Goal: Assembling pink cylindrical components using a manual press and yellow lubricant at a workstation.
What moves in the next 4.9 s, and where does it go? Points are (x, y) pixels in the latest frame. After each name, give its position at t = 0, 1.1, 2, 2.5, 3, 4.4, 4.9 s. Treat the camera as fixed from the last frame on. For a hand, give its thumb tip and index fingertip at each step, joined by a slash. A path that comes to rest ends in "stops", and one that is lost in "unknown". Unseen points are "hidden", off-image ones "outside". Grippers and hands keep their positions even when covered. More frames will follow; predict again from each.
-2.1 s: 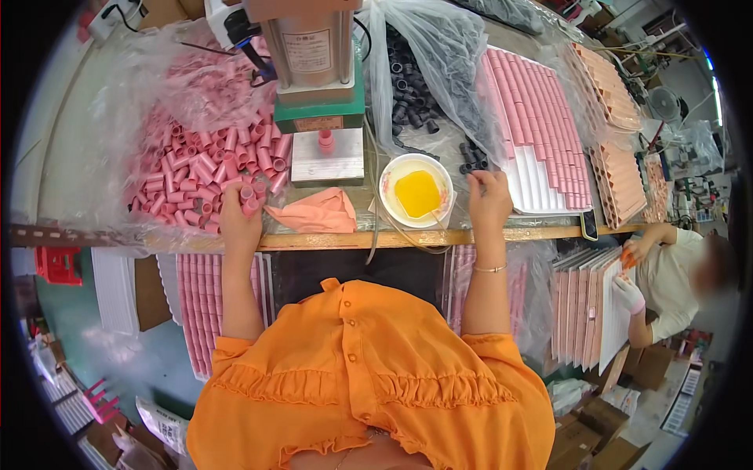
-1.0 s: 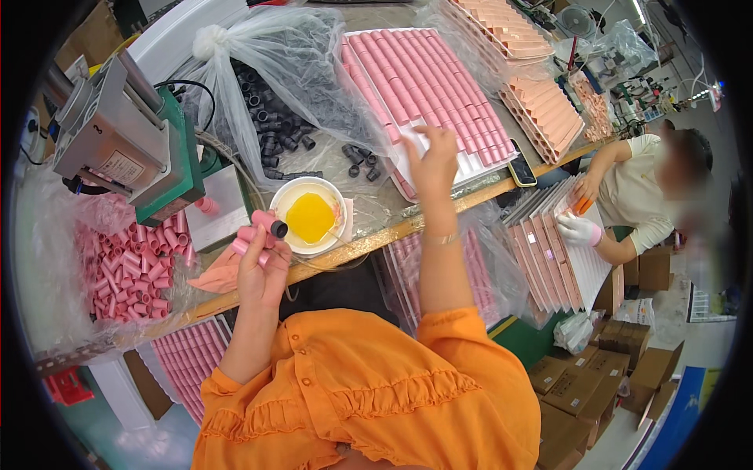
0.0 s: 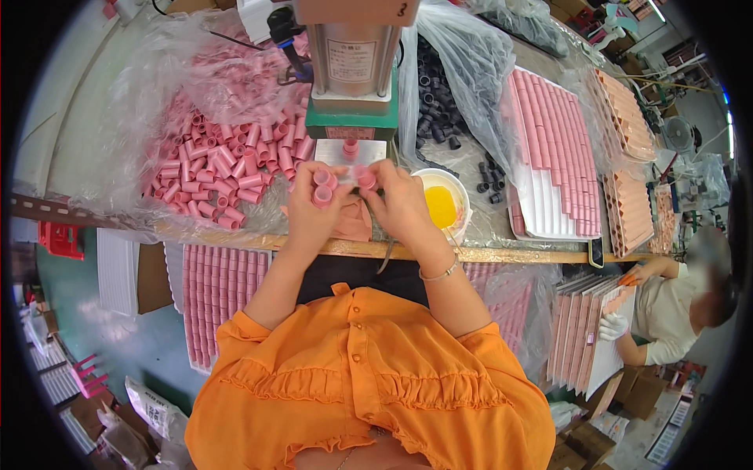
bunch of pink tubes: (322, 187) (311, 275) (238, 328) (222, 366) (229, 371) hidden hidden
pink tube assembly: (349, 148) (309, 254) hidden hidden hidden hidden hidden
pink tube: (365, 179) (347, 148) stops
pink tube: hidden hidden hidden hidden hidden (386, 225) (388, 208)
black plastic insert: hidden hidden hidden hidden hidden (441, 207) (421, 202)
left hand: (346, 184)/(327, 171) (318, 272)/(304, 256) (243, 334)/(237, 325) (227, 365)/(215, 363) (238, 369)/(221, 372) (378, 236)/(380, 220) (383, 223)/(387, 204)
right hand: (365, 192)/(370, 172) (325, 243)/(326, 233) (358, 227)/(355, 217) (475, 143)/(478, 131) (469, 128)/(470, 116) (443, 211)/(444, 205) (424, 211)/(429, 205)

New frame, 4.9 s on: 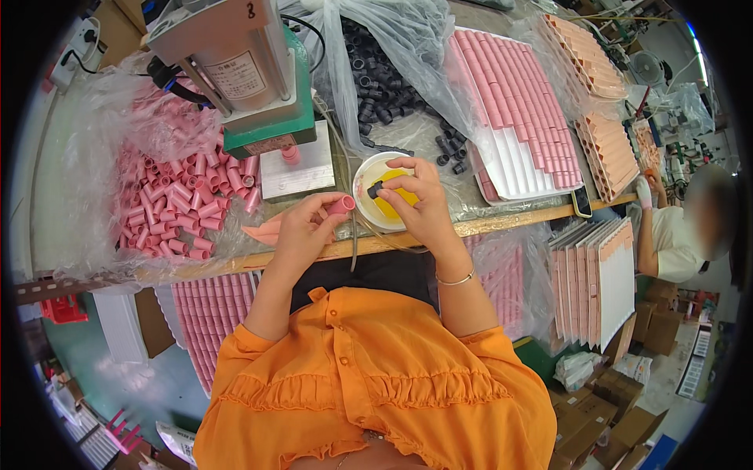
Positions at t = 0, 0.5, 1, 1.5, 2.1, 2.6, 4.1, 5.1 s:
pink tube: (291, 154) (291, 154) (291, 154) (291, 154) (307, 227) (264, 212) (340, 209) (296, 209)
pink tube: (341, 204) (340, 204) (327, 202) (318, 171) (288, 154) stops
pink tube: hidden hidden hidden hidden hidden hidden (357, 197) (323, 193)
black plastic insert: (375, 190) (347, 195) (348, 199) hidden hidden hidden hidden hidden
black plastic insert: hidden hidden hidden hidden hidden hidden (374, 201) (341, 201)
pink cylindrical sleeve: hidden hidden (444, 171) (322, 166) hidden hidden hidden hidden
left hand: (343, 219)/(343, 200) (344, 216)/(343, 196) (327, 212)/(326, 195) (287, 175)/(277, 151) (297, 236)/(299, 201) (276, 214)/(265, 200) (349, 197)/(370, 190) (318, 200)/(314, 177)
right hand: (381, 199)/(384, 191) (491, 159)/(504, 152) (445, 181)/(456, 169) (319, 185)/(317, 167) (310, 233)/(309, 203) (424, 172)/(438, 160) (382, 215)/(387, 207) (531, 163)/(546, 160)

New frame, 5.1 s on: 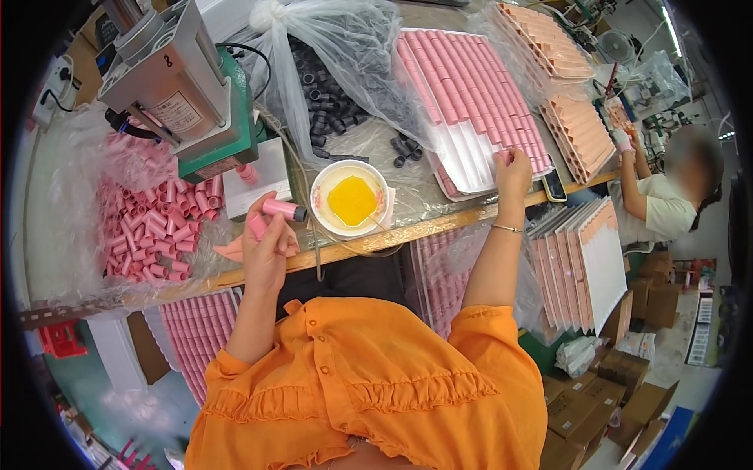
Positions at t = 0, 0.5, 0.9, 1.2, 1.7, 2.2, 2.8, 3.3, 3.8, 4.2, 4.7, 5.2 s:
pink tube: (258, 226) (250, 233) (239, 179) (204, 218) (279, 241) (170, 270) (169, 276) (260, 250) (278, 250) (301, 232) (295, 222) (269, 247)
pink tube: (247, 173) (247, 173) (252, 173) (223, 205) (287, 233) (179, 271) (178, 265) (278, 249) (295, 245) (321, 227) (314, 216) (283, 235)
pink tube: (279, 208) (274, 215) (267, 171) (251, 173) stops
pink tube: hidden hidden hidden hidden hidden hidden (188, 257) (302, 239) (313, 235) (337, 220) (332, 206) (288, 221)
black plastic insert: hidden hidden hidden hidden hidden (409, 152) (416, 161) (388, 182) (352, 210) (347, 211) (341, 198) hidden
pink cylindrical sleeve: (506, 156) (300, 217) (273, 166) hidden hidden hidden hidden hidden hidden hidden hidden hidden
pink cylindrical sleeve: hidden hidden hidden hidden hidden hidden hidden hidden hidden hidden (457, 121) (309, 221)
left hand: (277, 215)/(274, 193) (276, 221)/(267, 203) (256, 180)/(242, 158) (225, 211)/(221, 188) (296, 244)/(284, 209) (172, 263)/(164, 256) (185, 270)/(174, 262) (309, 252)/(283, 237) (311, 249)/(296, 238) (330, 230)/(321, 217) (328, 220)/(314, 206) (285, 239)/(280, 220)
right hand: (495, 155)/(511, 149) (303, 226)/(294, 193) (268, 186)/(271, 168) (265, 189)/(264, 162) (294, 225)/(296, 214) (406, 157)/(415, 150) (417, 167)/(419, 152) (419, 192)/(422, 182) (358, 213)/(361, 211) (353, 220)/(356, 214) (446, 123)/(462, 121) (313, 224)/(314, 208)

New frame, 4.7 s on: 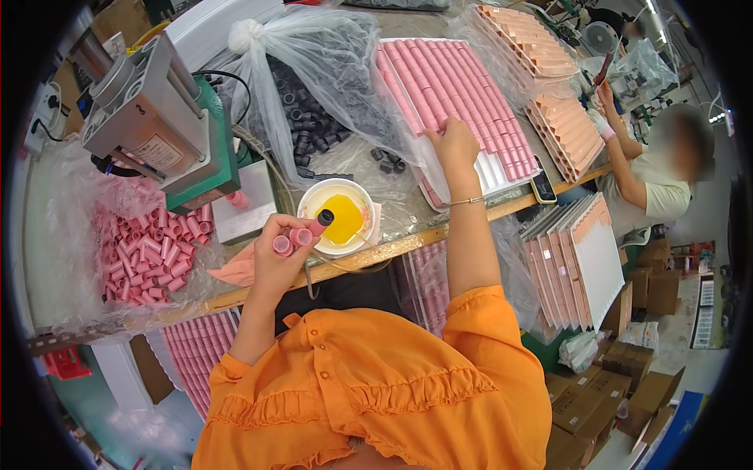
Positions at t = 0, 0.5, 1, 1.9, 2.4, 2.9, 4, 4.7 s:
pink tube: (282, 244) (261, 270) (226, 209) (246, 359) (255, 400) (242, 416) (245, 409) hidden
pink tube: (301, 237) (275, 257) (244, 200) (259, 340) (265, 385) (241, 413) (248, 400) hidden
pink tube: (238, 200) (238, 200) (235, 248) (242, 340) (249, 388) hidden hidden hidden
pink tube: (316, 227) (280, 243) (257, 194) (239, 198) stops
pink cylindrical sleeve: (438, 129) (296, 243) (257, 191) hidden hidden hidden hidden hidden
left hand: (315, 240)/(300, 227) (275, 262)/(267, 244) (243, 207)/(228, 194) (256, 348)/(245, 345) (248, 390)/(253, 384) (245, 414)/(240, 416) (249, 410)/(246, 415) (149, 254)/(140, 243)
right hand: (427, 132)/(443, 129) (300, 245)/(300, 230) (259, 209)/(258, 189) (247, 333)/(249, 328) (253, 378)/(251, 372) (306, 189)/(307, 188) (351, 121)/(347, 111) (395, 171)/(396, 172)

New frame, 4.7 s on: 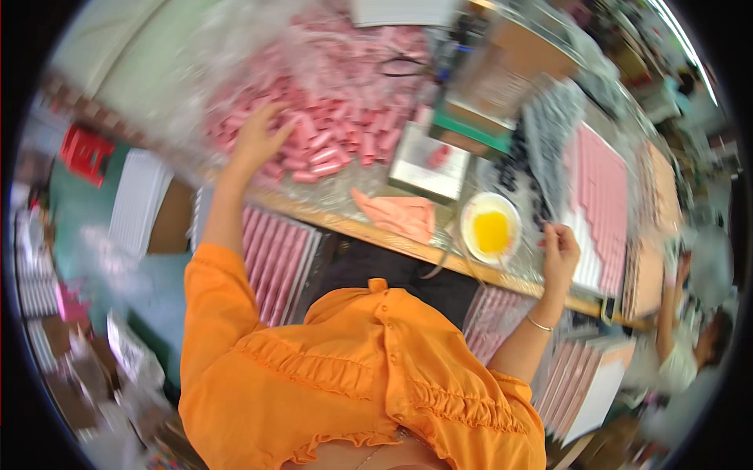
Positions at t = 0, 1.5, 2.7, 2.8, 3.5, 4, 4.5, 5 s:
pink tube: (439, 156) (439, 156) (439, 156) (439, 156) (399, 194) (436, 227) (311, 156) (368, 194)
pink tube: hidden (479, 235) (431, 207) (435, 201) (436, 154) stops
black plastic insert: (545, 227) (485, 233) hidden hidden hidden hidden hidden hidden
black plastic insert: hidden hidden hidden hidden hidden hidden (512, 184) (508, 218)
left hand: (286, 130)/(283, 113) (462, 247)/(472, 229) (422, 215)/(430, 199) (422, 213)/(429, 192) (392, 204)/(402, 185) (430, 240)/(431, 208) (322, 167)/(301, 159) (392, 210)/(397, 189)
right hand: (547, 226)/(546, 227) (490, 251)/(499, 245) (444, 225)/(452, 191) (439, 218)/(443, 193) (425, 200)/(445, 171) (435, 230)/(444, 220) (512, 191)/(511, 180) (514, 228)/(518, 224)

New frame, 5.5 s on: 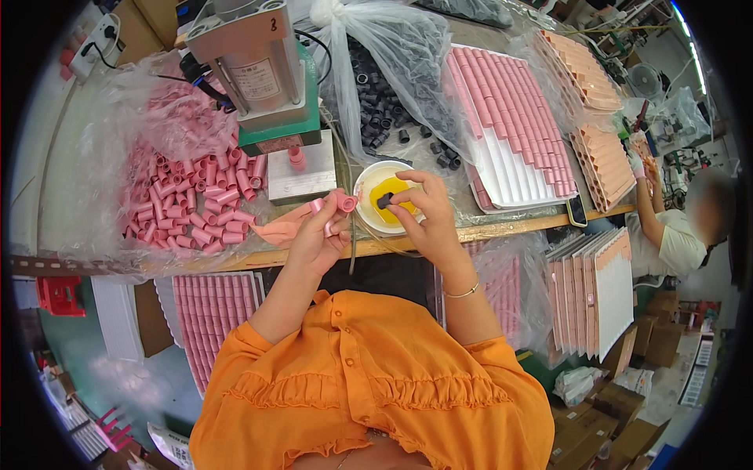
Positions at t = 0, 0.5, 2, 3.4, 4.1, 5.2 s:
pink tube: (318, 208) (333, 205) (301, 204) (303, 227) (183, 231) (314, 229)
pink tube: (296, 157) (296, 157) (296, 157) (322, 225) (194, 224) (331, 222)
pink tube: (345, 202) (352, 198) (327, 193) (296, 157) stops
black plastic insert: (385, 201) (364, 196) (349, 195) hidden hidden hidden
black plastic insert: hidden hidden hidden hidden (449, 163) (390, 207)
left hand: (332, 193)/(341, 194) (343, 191)/(354, 193) (322, 194)/(317, 188) (330, 233)/(318, 208) (203, 226)/(194, 220) (345, 226)/(334, 214)
right hand: (393, 213)/(396, 207) (475, 178)/(488, 172) (388, 201)/(390, 176) (325, 217)/(330, 206) (447, 165)/(452, 156) (396, 217)/(399, 208)

